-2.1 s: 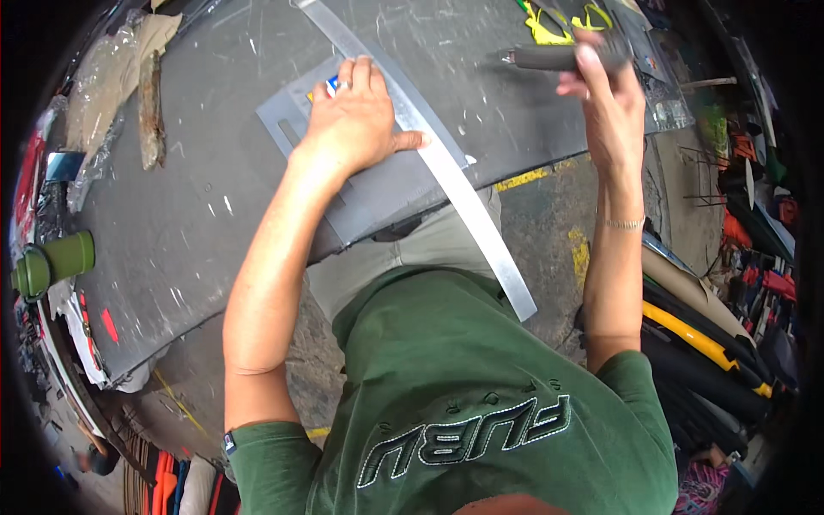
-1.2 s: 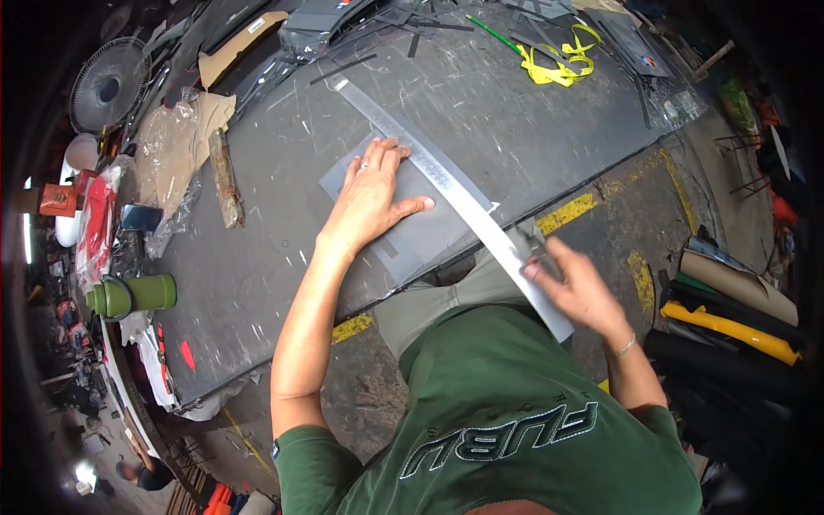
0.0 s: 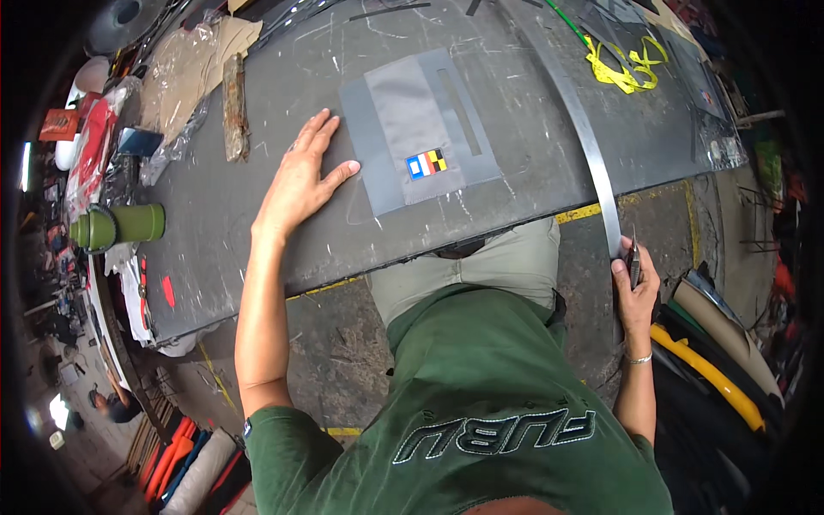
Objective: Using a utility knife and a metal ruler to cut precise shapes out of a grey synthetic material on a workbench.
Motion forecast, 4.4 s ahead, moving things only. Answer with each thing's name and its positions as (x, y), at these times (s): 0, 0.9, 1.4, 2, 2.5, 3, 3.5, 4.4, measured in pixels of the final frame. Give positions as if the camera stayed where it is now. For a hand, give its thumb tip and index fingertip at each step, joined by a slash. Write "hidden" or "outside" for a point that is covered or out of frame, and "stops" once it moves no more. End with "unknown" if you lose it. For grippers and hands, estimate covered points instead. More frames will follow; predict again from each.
black utility knife: (633, 261) (562, 263) (538, 262) (516, 273) (552, 262) (550, 248) (542, 236) (545, 232)
long metal ruler: (588, 144) (488, 166) (475, 188) (465, 188) (473, 197) stops
grey panel with flag patch and slot: (418, 130) (498, 122) stops
left hand: (358, 163)/(340, 120) (457, 170)/(412, 120) (438, 171)/(408, 127) (437, 174)/(406, 129) (437, 151)/(404, 111) (449, 152)/(409, 110) (457, 164)/(413, 108) (461, 168)/(413, 109)
right hand: (616, 261)/(622, 242) (539, 257)/(542, 235) (528, 265)/(530, 242) (528, 284)/(525, 242) (532, 262)/(530, 254) (529, 254)/(526, 250) (519, 244)/(519, 243) (522, 239)/(521, 244)

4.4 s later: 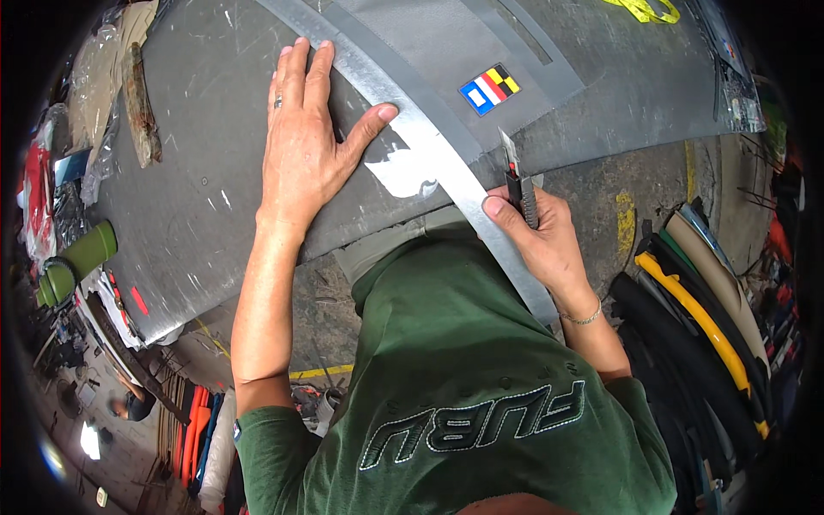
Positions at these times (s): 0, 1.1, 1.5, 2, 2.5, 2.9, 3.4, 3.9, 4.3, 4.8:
long metal ruler: (429, 144) (432, 148) (430, 145) (411, 122) (411, 126) stops

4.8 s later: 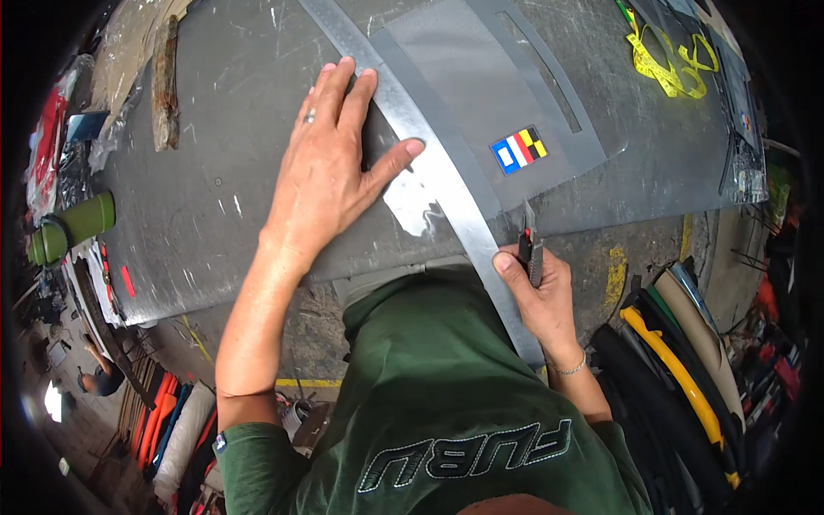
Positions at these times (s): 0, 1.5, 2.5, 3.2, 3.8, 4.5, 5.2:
black utility knife: (530, 252) (525, 232) (526, 234) (557, 247) (529, 177) (437, 93) (442, 96)
long metal ruler: (439, 170) (458, 206) (456, 199) (462, 208) (463, 210) (448, 204) (448, 204)
left hand: (420, 149)/(369, 74) (435, 180)/(368, 62) unknown
right hand: (499, 256)/(501, 259) (495, 244)/(492, 244) (496, 245)/(492, 246) (522, 261)/(531, 239) (533, 205)/(540, 134) (465, 119)/(438, 67) (460, 113)/(431, 62)

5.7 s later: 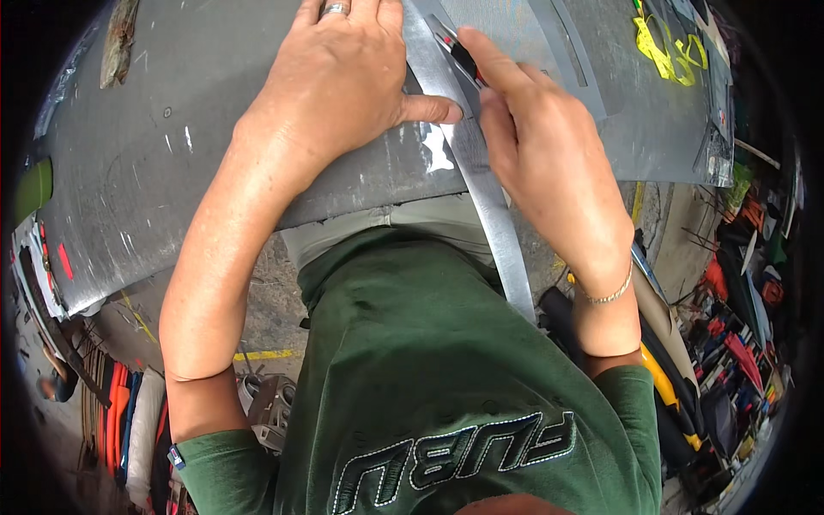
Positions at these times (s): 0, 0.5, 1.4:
black utility knife: (471, 67) (505, 151) (634, 213)
left hand: (469, 142)/outside (455, 162)/outside (439, 106)/outside
right hand: (499, 98)/(471, 35) (538, 193)/(518, 124) (644, 238)/(654, 205)

